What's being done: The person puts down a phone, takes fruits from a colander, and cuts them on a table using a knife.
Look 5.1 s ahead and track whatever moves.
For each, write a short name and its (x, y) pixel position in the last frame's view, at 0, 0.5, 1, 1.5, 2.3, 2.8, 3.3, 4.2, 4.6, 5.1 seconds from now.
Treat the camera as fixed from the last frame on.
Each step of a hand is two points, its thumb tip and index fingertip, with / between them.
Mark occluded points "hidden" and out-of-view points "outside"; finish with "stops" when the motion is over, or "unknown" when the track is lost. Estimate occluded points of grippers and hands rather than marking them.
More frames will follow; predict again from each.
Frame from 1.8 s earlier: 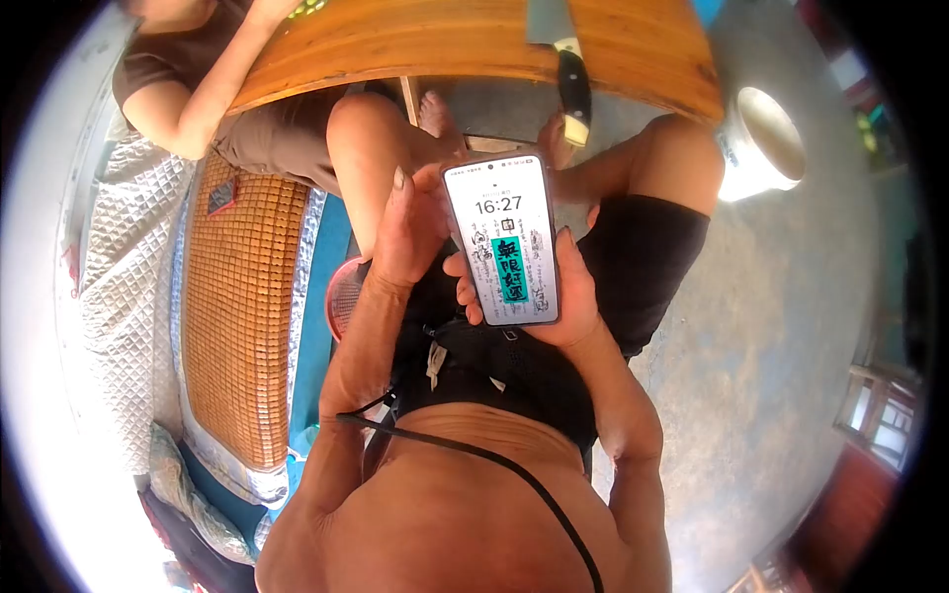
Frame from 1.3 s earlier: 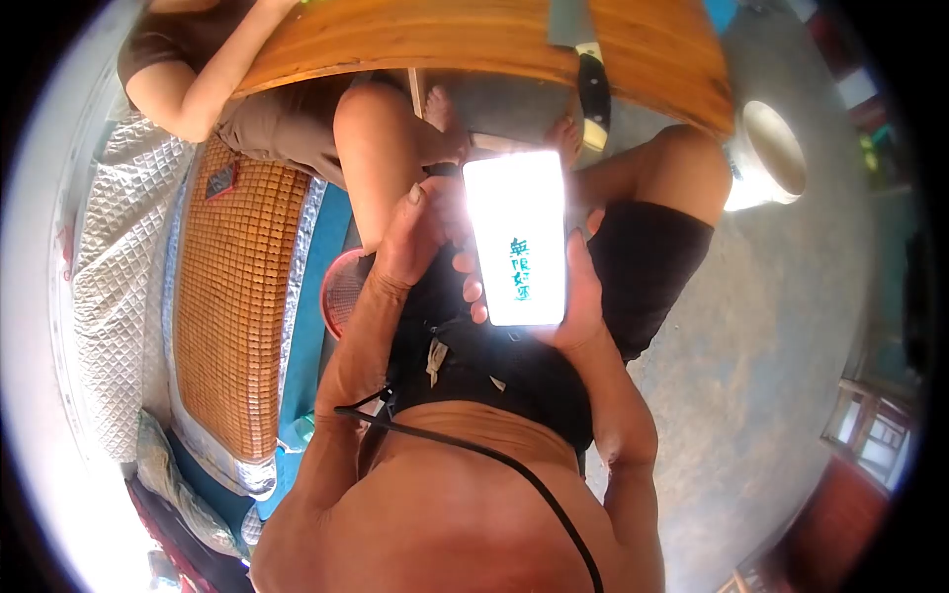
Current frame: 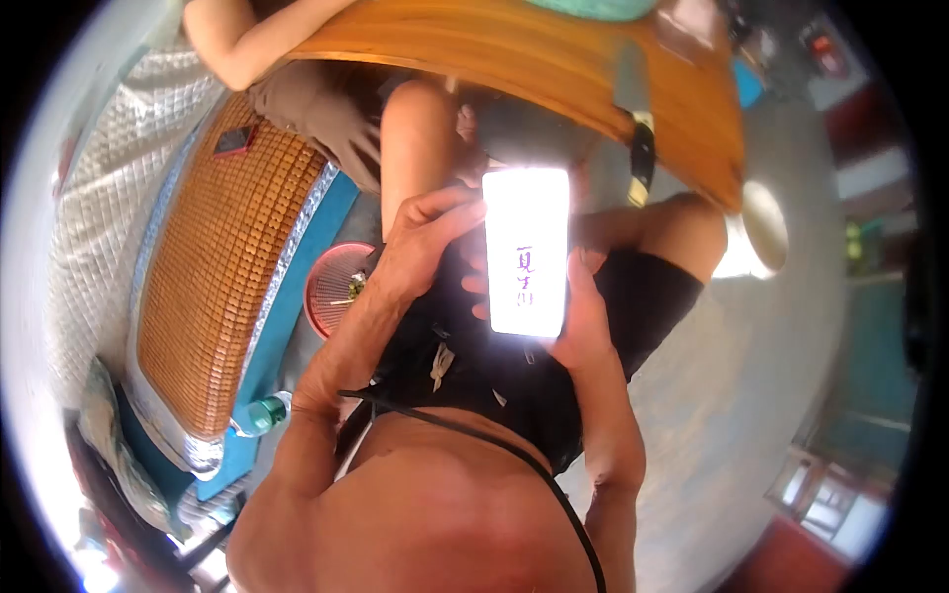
smartphone: (526, 252) (452, 222) (214, 221) (210, 226) hidden hidden hidden (223, 215) stops
large black-handled knife: (639, 113) (639, 113) (639, 113) (641, 110) (768, 81) (755, 70) (721, 63) (610, 64) (604, 57) (595, 50)
small green fruit: hidden hidden hidden hidden hidden hidden outside (562, 29) stops
left hand: (480, 203)/(491, 207) (389, 192)/(409, 192) (197, 237)/(208, 233) (190, 224)/(198, 236) outside outside outside (550, 41)/(552, 32) stops
right hand: (581, 233)/(491, 234) (487, 200)/(435, 225) (606, 228)/(559, 230) (671, 158)/(606, 150) (732, 116)/(713, 105) (725, 110)/(702, 102) (725, 118)/(717, 104) (648, 129)/(640, 82) (640, 122)/(631, 72) (629, 109)/(616, 56)

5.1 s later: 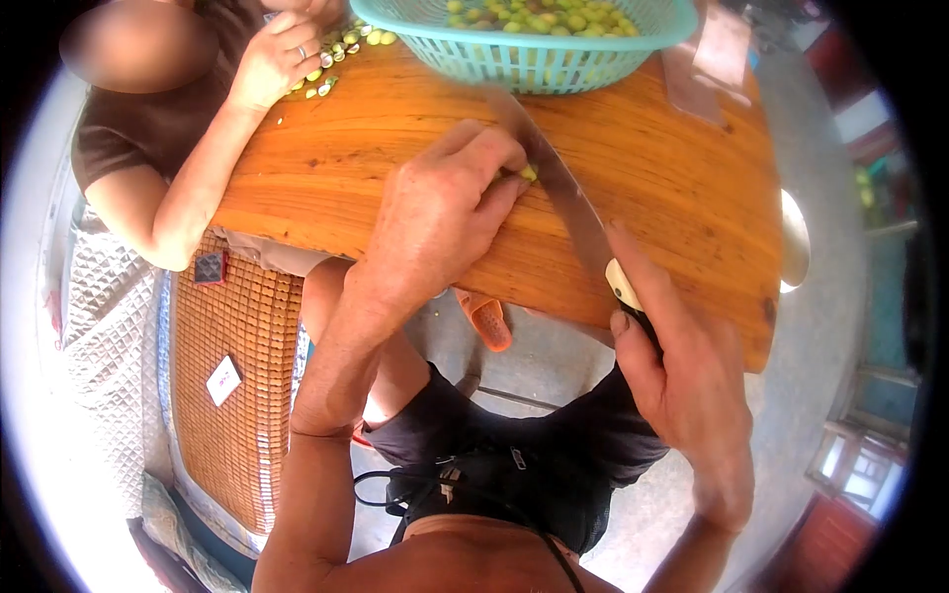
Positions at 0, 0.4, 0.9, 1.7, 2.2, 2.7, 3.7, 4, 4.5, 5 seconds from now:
large black-handled knife: (583, 225) (570, 221) (567, 213) (557, 192) (553, 188) (611, 219) (598, 211) stops
small green fruit: (528, 173) (519, 179) (523, 177) (528, 175) (530, 180) (520, 164) (407, 61) stops
small green fruit: hidden hidden hidden hidden hidden hidden (411, 112) (437, 133) (415, 134) hidden
left hand: (515, 179)/(511, 160) (509, 185)/(505, 169) (510, 180)/(505, 170) (513, 182)/(514, 166) (513, 184)/(514, 170) (506, 173)/(499, 160) (423, 118)/(421, 100) (441, 138)/(449, 116) (424, 144)/(425, 116) (415, 158)/(422, 129)
right hand: (632, 319)/(617, 230) (628, 319)/(604, 232) (621, 302)/(597, 219) (610, 275)/(583, 189) (607, 266)/(579, 185) (661, 316)/(653, 236) stops

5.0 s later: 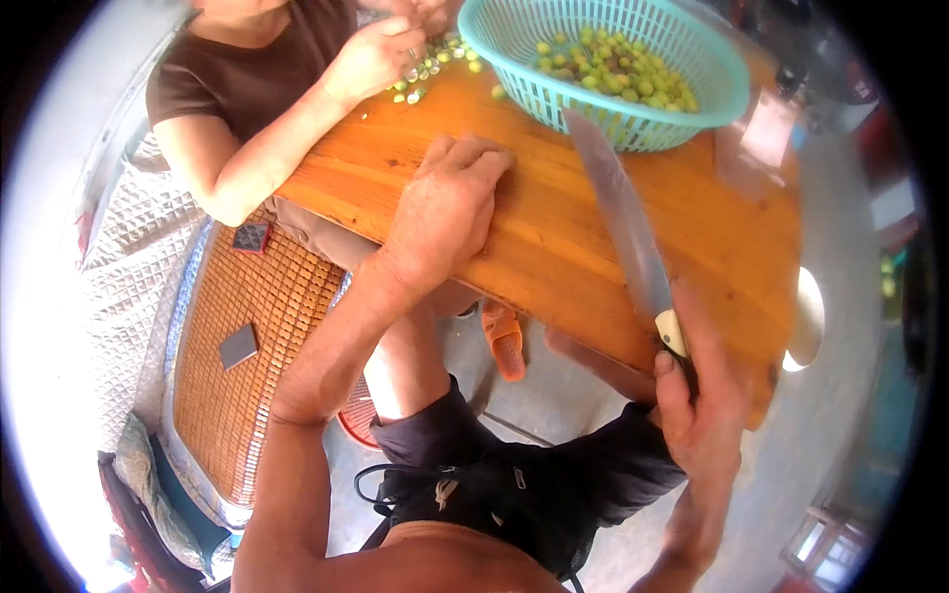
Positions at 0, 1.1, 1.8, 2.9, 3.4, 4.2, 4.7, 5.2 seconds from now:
large black-handled knife: (638, 255) (574, 221) (556, 212) (541, 190) (586, 222) (594, 222) stops
small green fruit: hidden (521, 181) (522, 180) (519, 179) (510, 158) (494, 103) hidden hidden
left hand: (493, 179)/(505, 156) (507, 189)/(505, 174) (509, 182)/(508, 170) (507, 181)/(508, 168) (499, 165)/(494, 149) (491, 112)/(474, 102) (471, 91)/(461, 87) (491, 96)/(495, 79)
right hand: (676, 352)/(681, 285) (614, 307)/(613, 237) (597, 293)/(590, 221) (573, 256)/(568, 189) (617, 312)/(617, 241) (630, 316)/(635, 247) stops

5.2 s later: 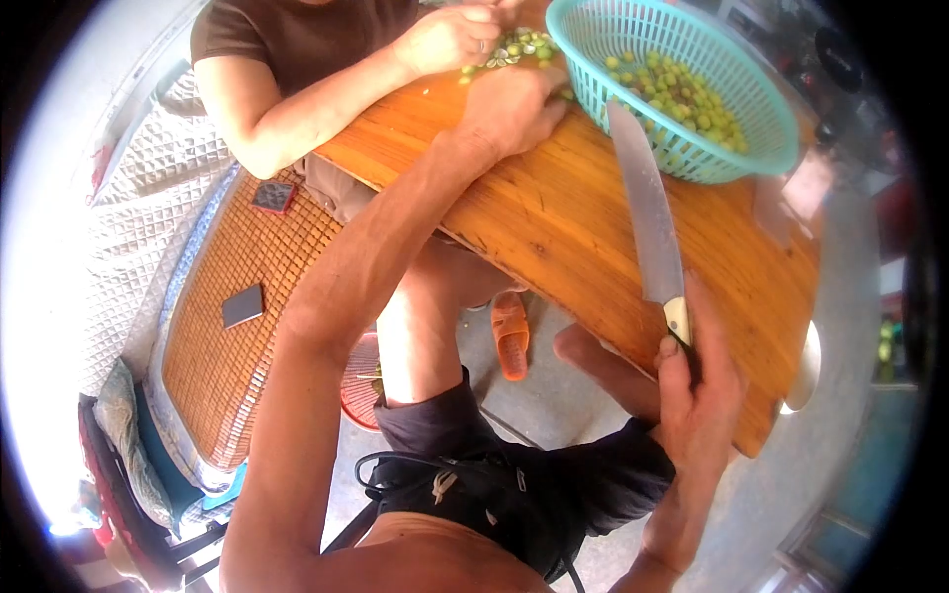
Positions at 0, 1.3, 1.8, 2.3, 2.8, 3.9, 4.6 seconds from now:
large black-handled knife: (658, 245) (646, 248) (636, 240) (634, 232) (621, 206) (613, 180) (633, 212)
small green fruit: hidden (589, 179) (594, 181) (595, 178) (594, 178) (593, 178) (571, 139)
left hand: (562, 101)/(567, 85) (573, 185)/(586, 173) (582, 184)/(592, 171) (585, 179)/(588, 168) (583, 178)/(587, 165) (584, 176)/(585, 164) (565, 143)/(564, 127)
right hand: (671, 341)/(690, 281) (666, 332)/(676, 270) (659, 320)/(666, 261) (654, 306)/(664, 245) (643, 274)/(641, 219) (628, 227)/(628, 171) (652, 295)/(656, 235)

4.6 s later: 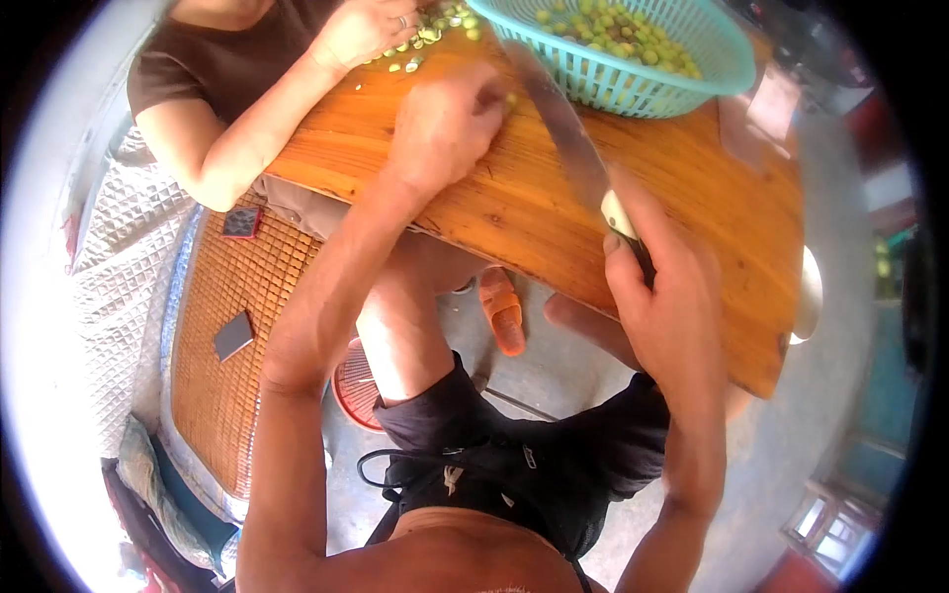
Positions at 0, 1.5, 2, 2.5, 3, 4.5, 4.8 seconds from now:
large black-handled knife: (581, 160) (599, 173) (593, 191) (590, 200) (578, 196) (551, 163) (554, 164)
left hand: (503, 106)/(499, 91) (534, 161)/(543, 140) (530, 159)/(530, 142) (531, 161)/(529, 145) (532, 161)/(530, 144) (522, 157)/(517, 141) (525, 157)/(523, 142)
right hand: (620, 244)/(612, 180) (633, 257)/(634, 191) (629, 266)/(627, 201) (627, 277)/(623, 217) (608, 268)/(605, 199) (584, 227)/(578, 167) (586, 230)/(583, 170)

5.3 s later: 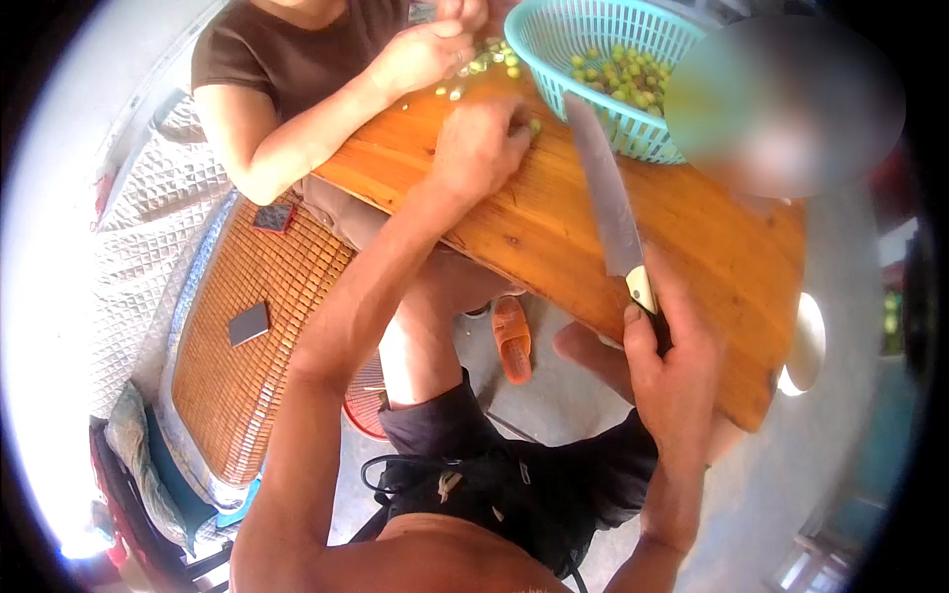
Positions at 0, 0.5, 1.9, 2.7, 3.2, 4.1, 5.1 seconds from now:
large black-handled knife: (615, 225) (615, 224) (584, 219) (575, 192) (588, 219) (656, 272) (673, 284)
small green fruit: (534, 126) (517, 144) (556, 192) (557, 192) (551, 185) hidden hidden
left hand: (535, 126)/(520, 117) (521, 147)/(515, 133) (545, 192)/(545, 180) (548, 193)/(548, 179) (544, 185)/(541, 171) (373, 129)/(380, 113) (524, 23)/(519, 9)
right hand: (644, 305)/(651, 250) (641, 306)/(648, 249) (612, 288)/(613, 228) (602, 254)/(603, 199) (615, 286)/(615, 230) (678, 364)/(692, 309) (678, 383)/(701, 335)

